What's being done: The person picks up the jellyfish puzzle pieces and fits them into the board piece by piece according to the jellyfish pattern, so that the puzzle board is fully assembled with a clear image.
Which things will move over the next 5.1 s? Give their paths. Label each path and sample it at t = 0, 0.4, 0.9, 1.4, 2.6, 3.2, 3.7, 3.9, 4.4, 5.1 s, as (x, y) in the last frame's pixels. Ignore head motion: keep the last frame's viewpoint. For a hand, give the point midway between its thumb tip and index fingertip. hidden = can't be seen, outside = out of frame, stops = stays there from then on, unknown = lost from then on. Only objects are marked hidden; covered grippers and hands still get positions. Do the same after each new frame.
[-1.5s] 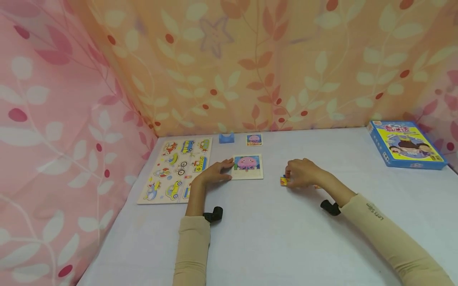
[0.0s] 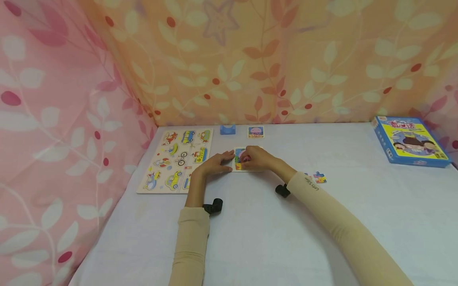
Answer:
pink and yellow edge puzzle piece: (304, 177) (304, 177) (304, 177) (304, 177) (304, 177) (301, 175) (299, 173) (292, 168) (265, 161) (246, 164)
right hand: (241, 165) (237, 167) (236, 165) (238, 164) (304, 172) (309, 177) (304, 175) (297, 170) (271, 163) (252, 164)

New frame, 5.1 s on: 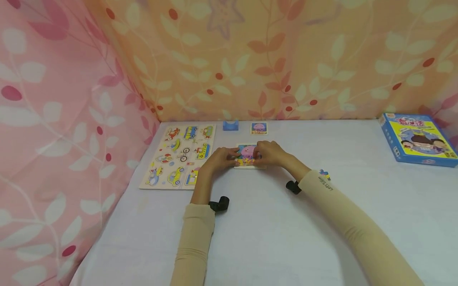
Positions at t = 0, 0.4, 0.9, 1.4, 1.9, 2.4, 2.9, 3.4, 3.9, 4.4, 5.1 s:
blue and yellow corner puzzle piece: (325, 173) (325, 173) (325, 173) (325, 173) (325, 173) (324, 176) (316, 175) (273, 168) (258, 161) stops
right hand: (254, 162) (249, 160) (249, 162) (279, 153) (322, 171) (326, 178) (317, 177) (276, 168) (260, 163) (256, 162) (257, 161)

